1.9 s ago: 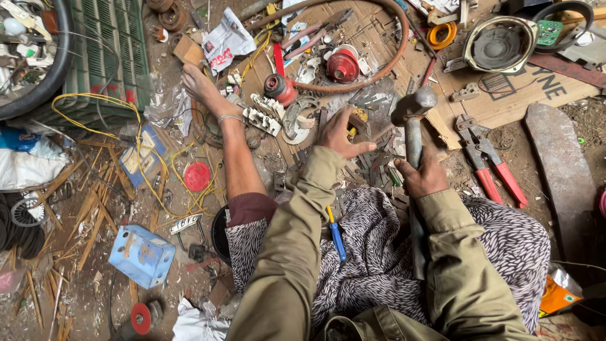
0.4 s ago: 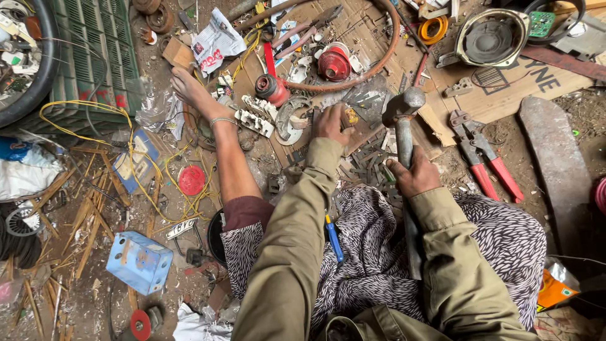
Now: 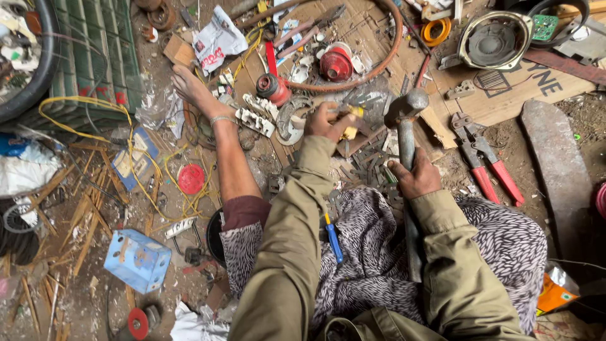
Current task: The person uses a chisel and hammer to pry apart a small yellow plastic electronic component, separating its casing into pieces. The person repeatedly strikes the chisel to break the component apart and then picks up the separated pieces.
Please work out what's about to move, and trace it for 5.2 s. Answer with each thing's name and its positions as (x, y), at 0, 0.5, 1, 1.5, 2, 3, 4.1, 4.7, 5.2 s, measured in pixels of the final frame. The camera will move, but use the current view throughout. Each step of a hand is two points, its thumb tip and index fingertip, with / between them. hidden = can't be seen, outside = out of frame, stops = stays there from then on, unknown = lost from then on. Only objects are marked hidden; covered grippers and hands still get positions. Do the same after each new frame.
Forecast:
metal-handled hammer: (406, 143) (405, 143) (407, 140) (408, 148) (406, 139) (400, 147) (403, 153) (390, 182) (390, 182)
small yellow transformer: (350, 121) (342, 116) (353, 116) (352, 124) (355, 123) (371, 151) (359, 125) (341, 171) (329, 195)
left hand: (348, 117)/(335, 107) (349, 126)/(335, 103) (363, 128)/(335, 101) (345, 109)/(334, 101) (365, 134)/(351, 106) (369, 143)/(358, 119) (367, 135)/(350, 118) (331, 176)/(335, 162) (316, 191)/(326, 184)
right hand: (393, 161)/(410, 157) (390, 164)/(407, 158) (392, 163)/(408, 161) (397, 162)/(412, 150) (393, 160)/(410, 159) (393, 168)/(410, 164) (391, 168)/(410, 164) (354, 196)/(367, 154) (321, 214)/(343, 183)

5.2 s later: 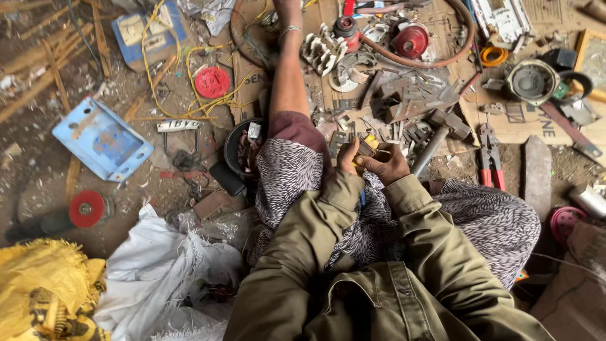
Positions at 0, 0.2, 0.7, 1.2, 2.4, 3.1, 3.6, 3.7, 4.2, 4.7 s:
metal-handled hammer: (434, 145) (434, 145) (434, 145) (434, 145) (434, 145) (434, 145) (434, 145) (434, 145) (434, 145) (445, 135)
small yellow transformer: (366, 150) (368, 144) (368, 154) (350, 145) (369, 147) (374, 149) (370, 149) (372, 149) (387, 152) (393, 108)
left hand: (356, 143)/(362, 143) (354, 142)/(358, 141) (352, 133)/(370, 135) (318, 133)/(355, 131) (347, 129)/(376, 129) (351, 138)/(377, 135) (354, 144)/(365, 132) (355, 145)/(366, 131) (383, 173)/(378, 137) (403, 121)/(381, 95)
right hand: (361, 161)/(379, 145) (365, 158)/(380, 145) (367, 173)/(380, 137) (369, 175)/(389, 130) (369, 171)/(385, 131) (382, 142)/(384, 134) (383, 159)/(389, 138) (384, 164)/(388, 136) (408, 163)/(417, 139) (425, 151)/(427, 158)

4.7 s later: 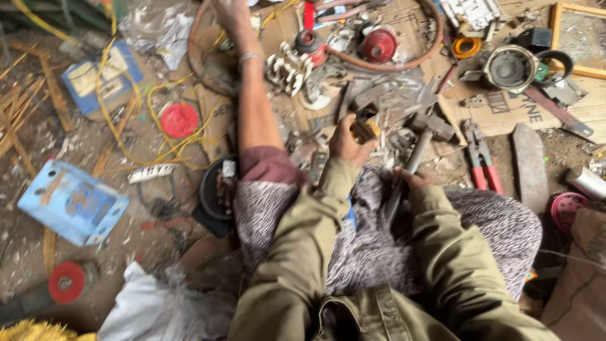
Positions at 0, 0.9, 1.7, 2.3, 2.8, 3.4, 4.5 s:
metal-handled hammer: (419, 152) (418, 138) (445, 136) (451, 112) (441, 119) (444, 108) (441, 127)
small yellow transformer: (365, 130) (367, 126) (378, 118) (375, 113) (376, 104) (363, 106) (378, 111)
left hand: (375, 143)/(352, 117) (392, 130)/(370, 107) (379, 106)/(361, 109) (373, 129)/(369, 91) (384, 115)/(372, 92) (366, 123)/(355, 89) (373, 123)/(368, 92)
right hand: (400, 168)/(401, 175) (408, 174)/(425, 160) (425, 162)/(432, 163) (428, 156)/(444, 137) (419, 155)/(426, 152) (420, 148)/(427, 143) (415, 153)/(421, 156)

